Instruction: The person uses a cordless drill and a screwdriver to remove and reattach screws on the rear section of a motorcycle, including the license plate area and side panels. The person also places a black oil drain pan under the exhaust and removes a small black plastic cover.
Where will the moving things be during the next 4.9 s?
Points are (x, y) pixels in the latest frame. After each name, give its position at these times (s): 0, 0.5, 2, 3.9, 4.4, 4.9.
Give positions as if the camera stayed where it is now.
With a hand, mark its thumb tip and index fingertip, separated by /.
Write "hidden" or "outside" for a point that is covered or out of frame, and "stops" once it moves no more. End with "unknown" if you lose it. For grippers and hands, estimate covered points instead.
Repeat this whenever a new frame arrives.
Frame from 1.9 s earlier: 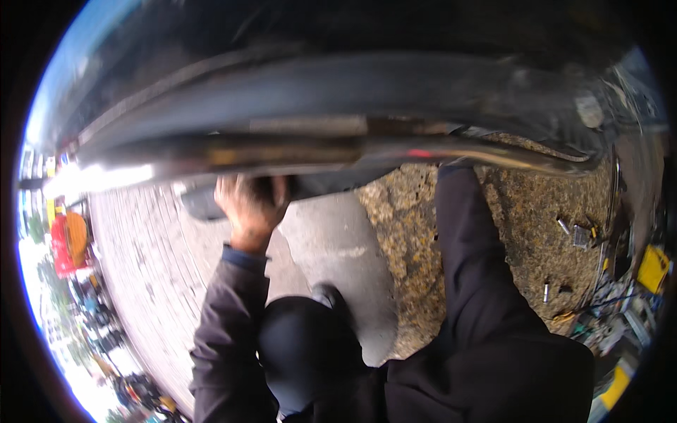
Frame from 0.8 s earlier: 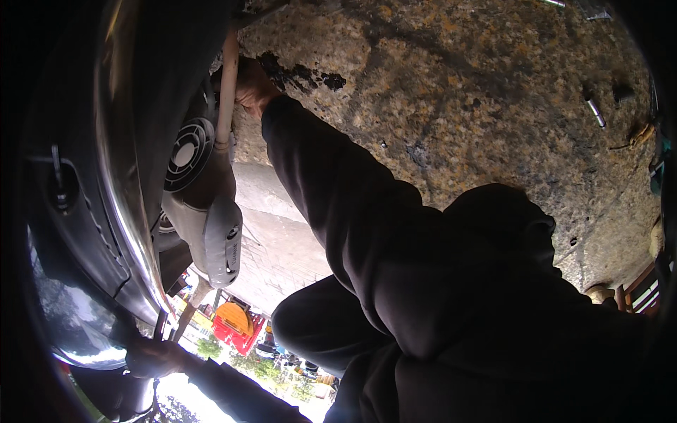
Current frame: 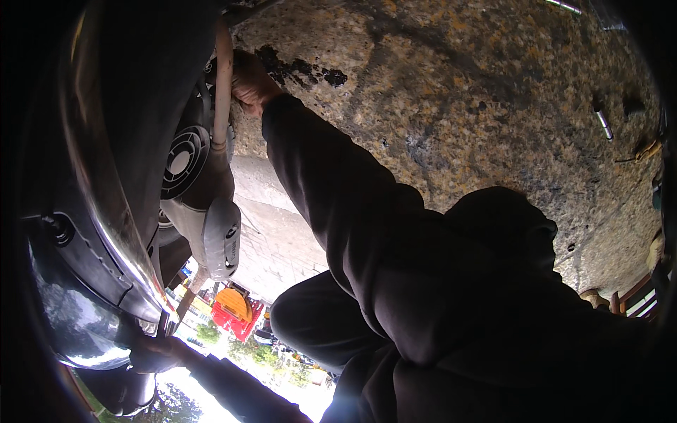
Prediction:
right hand: (208, 78)/(211, 66) (206, 84)/(211, 77) (216, 75)/(211, 72) (231, 58)/(232, 70) outside (661, 190)/(663, 194)

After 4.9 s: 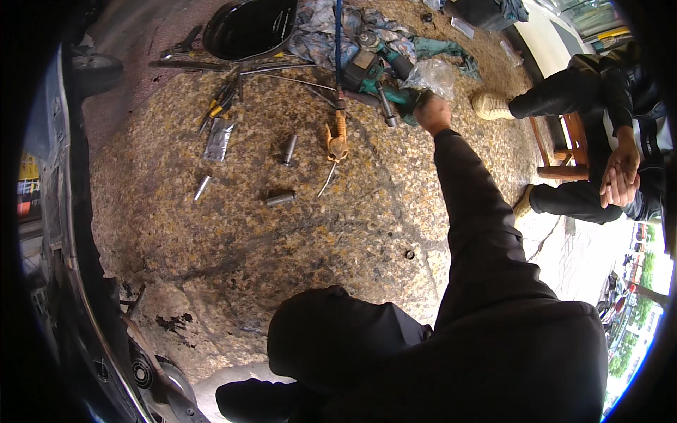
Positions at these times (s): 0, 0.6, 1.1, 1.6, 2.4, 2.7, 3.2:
green cordless impact drill: (383, 88) (378, 92) (375, 162) (373, 170) (399, 178) (340, 270) (199, 376)
steel socket: hidden hidden hidden (249, 228) (220, 307) (231, 302) (197, 330)
right hand: (411, 103)/(419, 99) (382, 112)/(384, 89) (361, 157)/(359, 135) (252, 245)/(252, 228) (405, 179)/(400, 177) (368, 251)/(346, 235) (238, 318)/(221, 302)

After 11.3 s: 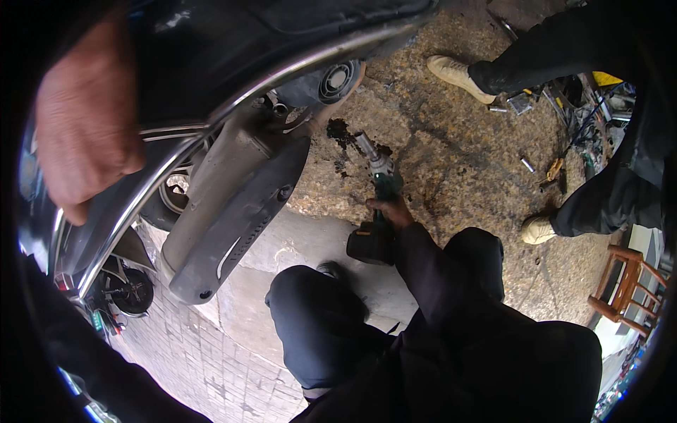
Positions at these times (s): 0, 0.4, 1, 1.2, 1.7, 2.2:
green cordless impact drill: (383, 203) (402, 209) (427, 230) (440, 253) (504, 303) (621, 257)
steel socket: (365, 145) (379, 154) (403, 163) (413, 176) (469, 187) (607, 124)
right hand: (367, 202)/(371, 192) (387, 214)/(393, 194) (410, 227)/(414, 213) (419, 250)/(427, 243) (482, 315)/(488, 289) (616, 259)/(610, 246)

